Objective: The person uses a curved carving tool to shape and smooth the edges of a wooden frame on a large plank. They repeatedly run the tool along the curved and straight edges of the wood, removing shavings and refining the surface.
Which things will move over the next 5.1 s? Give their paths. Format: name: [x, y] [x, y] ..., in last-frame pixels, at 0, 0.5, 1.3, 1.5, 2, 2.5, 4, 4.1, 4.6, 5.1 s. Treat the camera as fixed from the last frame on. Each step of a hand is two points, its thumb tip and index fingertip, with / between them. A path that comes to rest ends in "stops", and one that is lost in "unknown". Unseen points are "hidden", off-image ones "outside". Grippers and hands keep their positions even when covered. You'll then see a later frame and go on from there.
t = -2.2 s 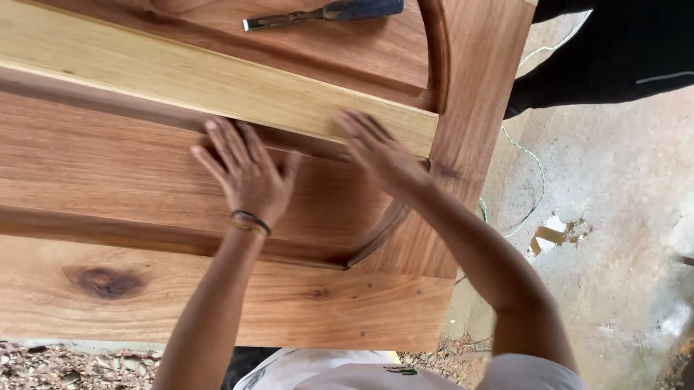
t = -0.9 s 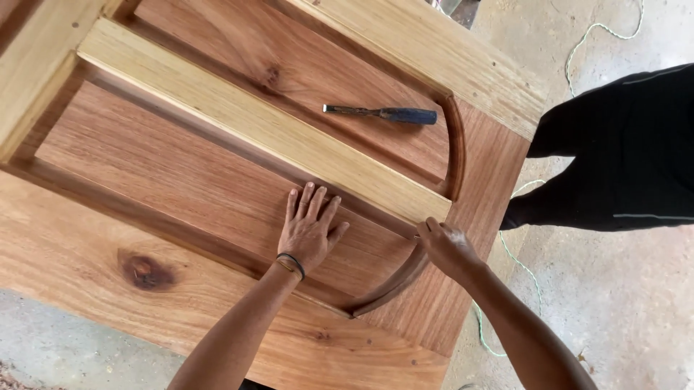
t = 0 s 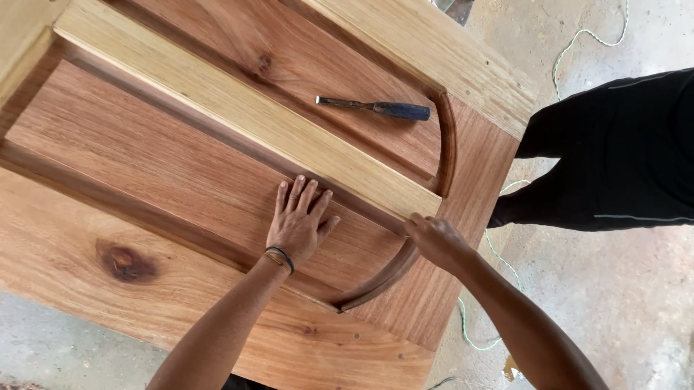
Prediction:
small folded piece of sandpaper: hidden hidden hidden hidden hidden hidden hidden hidden [266, 175] [240, 157]
left hand: [339, 219]/[328, 193] [340, 219]/[330, 193] [339, 218]/[328, 193] [341, 218]/[329, 193] [339, 217]/[329, 193] [338, 218]/[328, 194] [22, 90]/outside [2, 89]/outside outside [4, 83]/outside
right hand: [415, 233]/[410, 233] [415, 233]/[410, 232] [405, 225]/[401, 225] [413, 230]/[407, 231] [398, 221]/[393, 219] [397, 225]/[398, 222] [174, 103]/[173, 100] [147, 87]/[143, 81] [275, 182]/[263, 168] [150, 108]/[149, 103]

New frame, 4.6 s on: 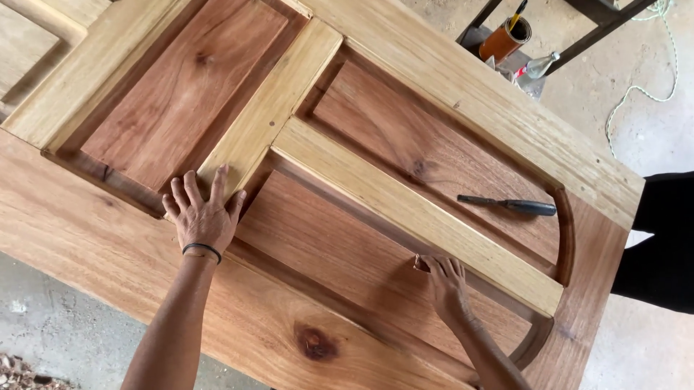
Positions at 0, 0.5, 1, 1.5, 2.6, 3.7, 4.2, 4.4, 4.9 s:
small folded piece of sandpaper: [421, 263] [402, 249] [383, 233] hidden [268, 167] [316, 193] [481, 290] [485, 292] [496, 299]
left hand: [242, 193]/[223, 169] [244, 193]/[222, 166] [243, 194]/[221, 168] [242, 196]/[220, 168] [244, 198]/[220, 170] [239, 199]/[222, 174] [378, 236]/[373, 232] [402, 247]/[396, 243] [415, 244]/[401, 246]
right hand: [428, 269]/[420, 258] [336, 207]/[334, 203] [376, 237]/[377, 236] [308, 197]/[306, 194] [282, 189]/[280, 181] [323, 206]/[322, 205] [481, 291]/[477, 289] [431, 264]/[429, 261] [516, 308]/[509, 299]

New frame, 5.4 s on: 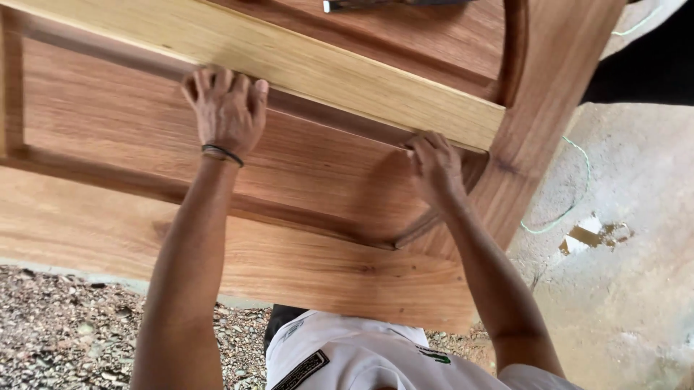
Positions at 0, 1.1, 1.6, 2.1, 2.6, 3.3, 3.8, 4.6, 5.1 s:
small folded piece of sandpaper: [410, 148] [282, 106] [244, 99] [134, 69] [1, 33] [253, 106] [309, 120] [390, 141] [378, 129]
left hand: [260, 81]/[246, 93] [80, 58]/[54, 37] outside outside outside [176, 99]/[162, 79] [226, 89]/[211, 89] [328, 122]/[311, 124] [285, 137]/[262, 107]
right hand: [412, 150]/[404, 144] [298, 121]/[279, 109] [266, 114]/[246, 102] [85, 67]/[45, 42] [62, 49]/[33, 42] [279, 107]/[270, 100] [423, 149]/[412, 145] [402, 153]/[393, 141] [381, 135]/[375, 128]

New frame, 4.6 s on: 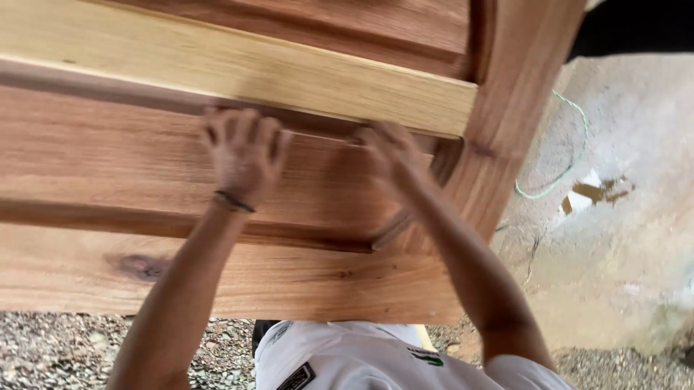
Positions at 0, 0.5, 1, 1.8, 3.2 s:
small folded piece of sandpaper: [357, 139] [340, 129] [253, 112] [108, 97] [334, 114]
left hand: [283, 127]/[264, 131] [239, 147]/[207, 116] [216, 149]/[184, 109] outside [218, 141]/[189, 111]
right hand: [373, 149]/[361, 137] [345, 134]/[338, 126] [264, 117]/[252, 112] [132, 108]/[113, 96] outside

